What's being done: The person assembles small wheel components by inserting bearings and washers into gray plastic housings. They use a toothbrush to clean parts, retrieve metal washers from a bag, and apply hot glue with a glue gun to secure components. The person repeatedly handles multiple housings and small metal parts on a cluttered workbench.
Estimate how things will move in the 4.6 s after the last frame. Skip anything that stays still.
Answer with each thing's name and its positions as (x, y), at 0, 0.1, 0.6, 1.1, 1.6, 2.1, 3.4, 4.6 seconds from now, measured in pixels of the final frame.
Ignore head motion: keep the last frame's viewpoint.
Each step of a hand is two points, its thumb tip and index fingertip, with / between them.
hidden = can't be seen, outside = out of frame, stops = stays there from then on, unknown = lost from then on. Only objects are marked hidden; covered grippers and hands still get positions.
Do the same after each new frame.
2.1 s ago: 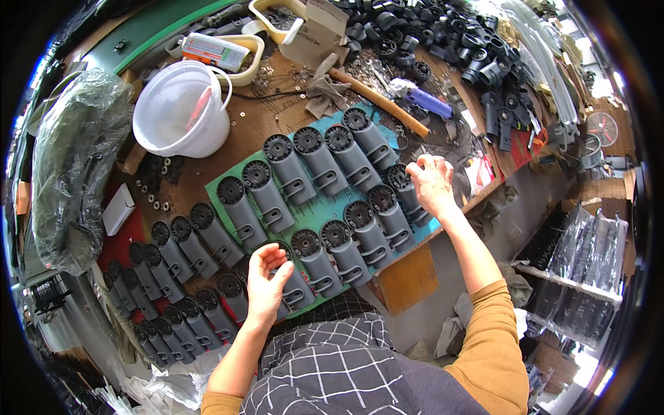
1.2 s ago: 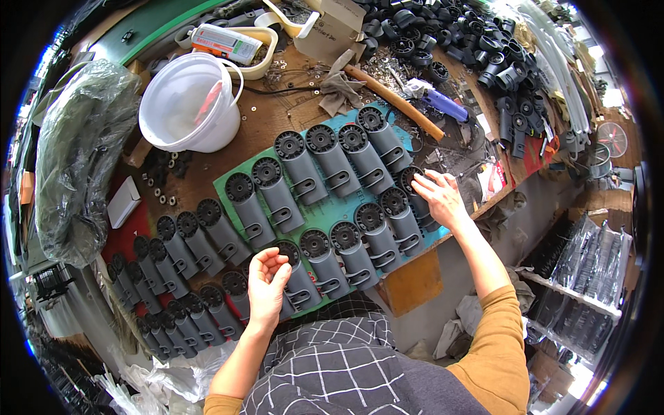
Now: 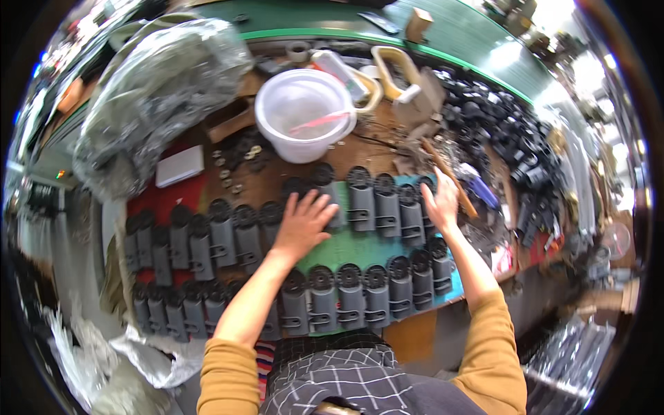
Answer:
gray cloth rag: (411, 158) (410, 157) (361, 247) (394, 341) (437, 339) (447, 318) (424, 155) hidden
left hand: (329, 243)/(338, 211) (318, 249)/(319, 219) (352, 258)/(361, 242) (392, 299)/(391, 314) (427, 350)/(432, 341) (458, 303)/(458, 305) (456, 147)/(446, 124) (478, 311)/(469, 312)
right hand: (423, 191)/(436, 172) (414, 158)/(427, 149) (373, 283)/(374, 273) (401, 364)/(391, 348) (432, 340)/(424, 334) (457, 338)/(446, 318) (383, 385)/(377, 389) (507, 335)/(506, 328)

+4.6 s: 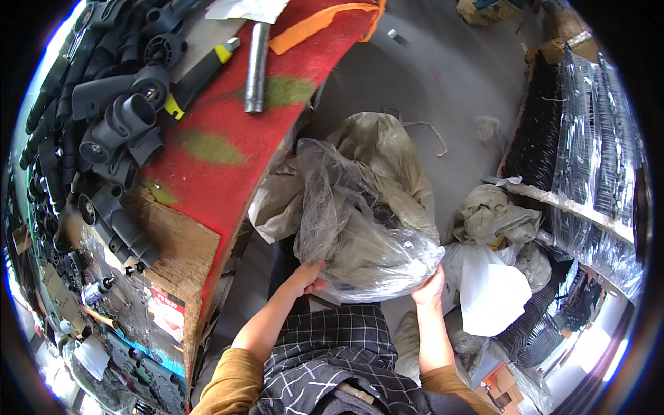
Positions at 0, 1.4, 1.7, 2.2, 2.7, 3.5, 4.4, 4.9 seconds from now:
green woven sack with plastic liner: (368, 207) (401, 204) (420, 185) (367, 187) (403, 181) stops
beige woven sack: (274, 202) (274, 202) (274, 202) (274, 202) (274, 202) (274, 202) (280, 207) (269, 216)
left hand: (325, 265)/(320, 267) (404, 211)/(385, 194) (407, 132)/(416, 142) (400, 162)/(370, 135) (357, 192)/(365, 190) (286, 229)/(289, 225) (325, 237)/(307, 225) (256, 243)/(247, 237)
right hand: (433, 253)/(418, 242) (489, 211)/(486, 212) (460, 197)/(486, 180) (435, 204)/(422, 204) (503, 187)/(490, 185) (307, 208)/(320, 191) (294, 198)/(301, 191) (287, 222)/(287, 214)

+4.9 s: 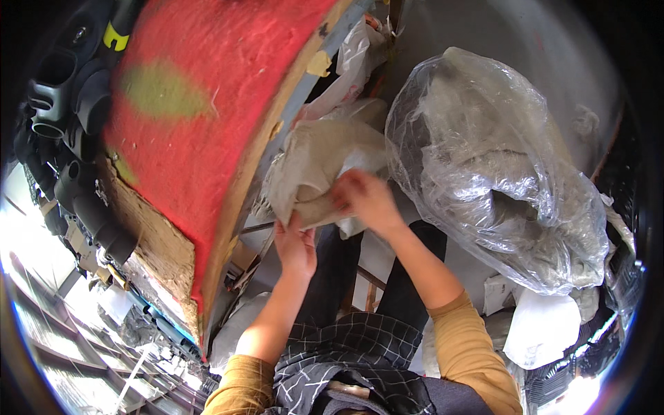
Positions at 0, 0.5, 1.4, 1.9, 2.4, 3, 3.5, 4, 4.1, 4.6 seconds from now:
beige woven sack: (324, 171) (355, 214) (370, 168) (365, 164) (359, 164) (356, 175) (364, 171) (363, 165) stops
bunch of metal springs: hidden hidden hidden hidden hidden hidden hidden (373, 222) (377, 221) (384, 216)
left hand: (295, 212)/(286, 201) (297, 241)/(317, 228) (405, 217)/(406, 204) (351, 141)/(348, 139) (311, 135)/(314, 132) (294, 145)/(297, 142) (314, 150)/(315, 149) (364, 200)/(356, 190) (366, 200)/(359, 190) (364, 197)/(365, 194)
right hand: (343, 190)/(345, 178) (422, 183)/(441, 159) (364, 184)/(372, 180) (362, 160)/(368, 158) (368, 149)/(370, 149) (377, 140)/(372, 140) (397, 145)/(388, 142) (377, 194)/(371, 196) (383, 192)/(377, 195) (394, 180)/(387, 190)

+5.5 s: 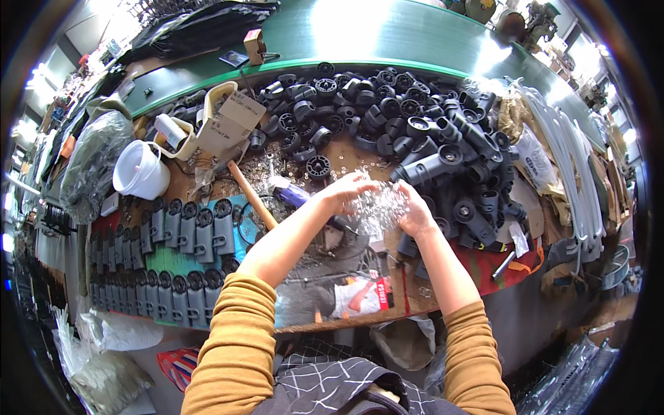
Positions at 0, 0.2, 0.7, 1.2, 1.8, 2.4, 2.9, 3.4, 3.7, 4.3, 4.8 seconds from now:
bunch of metal springs: (378, 205) (353, 194) stops
gray housing with metal bearing: hidden (418, 217) (418, 217) (418, 217) (418, 217) (418, 217) (418, 217) (411, 233) (423, 215) stops
heap of gray housings: (462, 156) (462, 156) (462, 156) (462, 156) (461, 153) (457, 168) (484, 160) (477, 150) stops
heap of round black hubs: (332, 104) (332, 104) (332, 104) (332, 104) (332, 104) (332, 104) (332, 104) (332, 104) (332, 104) (352, 122) (307, 141)
left hand: (380, 189)/(372, 179) (355, 169)/(350, 160) (342, 178)/(342, 169) (312, 172)/(319, 158) (311, 187)/(320, 181) (376, 181)/(382, 162) (467, 180)/(486, 154) (394, 274)/(432, 258) (406, 195)/(419, 170) (353, 112)/(346, 90) (249, 149)/(246, 132)
right hand: (400, 181)/(387, 183) (377, 177)/(376, 170) (371, 189)/(375, 182) (361, 182)/(368, 176) (423, 167)/(437, 137) (453, 220)/(491, 213) (480, 194)/(506, 178) (457, 231)/(474, 220) (442, 184)/(449, 173) (374, 95)/(389, 87) (337, 162)/(337, 140)

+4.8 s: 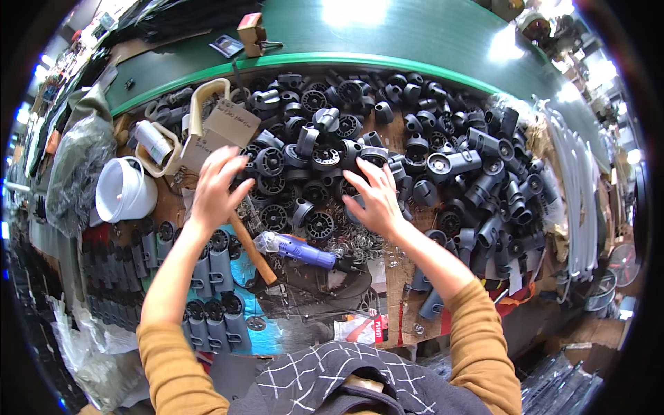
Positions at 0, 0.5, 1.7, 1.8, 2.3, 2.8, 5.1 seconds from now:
wooden stool: hidden (278, 405) (305, 388) (303, 379) (289, 369) hidden hidden
heap of round black hubs: (311, 161) (332, 143) stops
left hand: (244, 183)/(241, 163) (248, 386)/(244, 384) (305, 371)/(295, 368) (320, 367)/(308, 358) (306, 352)/(303, 341) (258, 336)/(254, 328) outside
right hand: (346, 200)/(348, 175) (338, 332)/(327, 322) (344, 331)/(337, 314) (343, 331)/(335, 315) (343, 346)/(333, 334) (334, 349)/(325, 337) outside

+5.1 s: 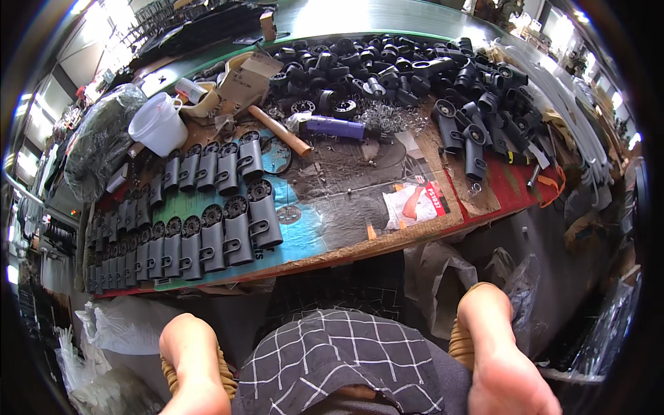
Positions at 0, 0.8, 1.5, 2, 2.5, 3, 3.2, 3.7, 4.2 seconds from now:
wooden-handled hammer: (276, 129) (276, 129) (268, 123) (281, 63) (306, 64) stops
gray plastic housing: (250, 156) (250, 156) (250, 156) (258, 157) (311, 177) (353, 205) (353, 205) (353, 205) (352, 214)
small metal spring: hidden hidden hidden hidden hidden (383, 173) (387, 180) (371, 184) (347, 191)

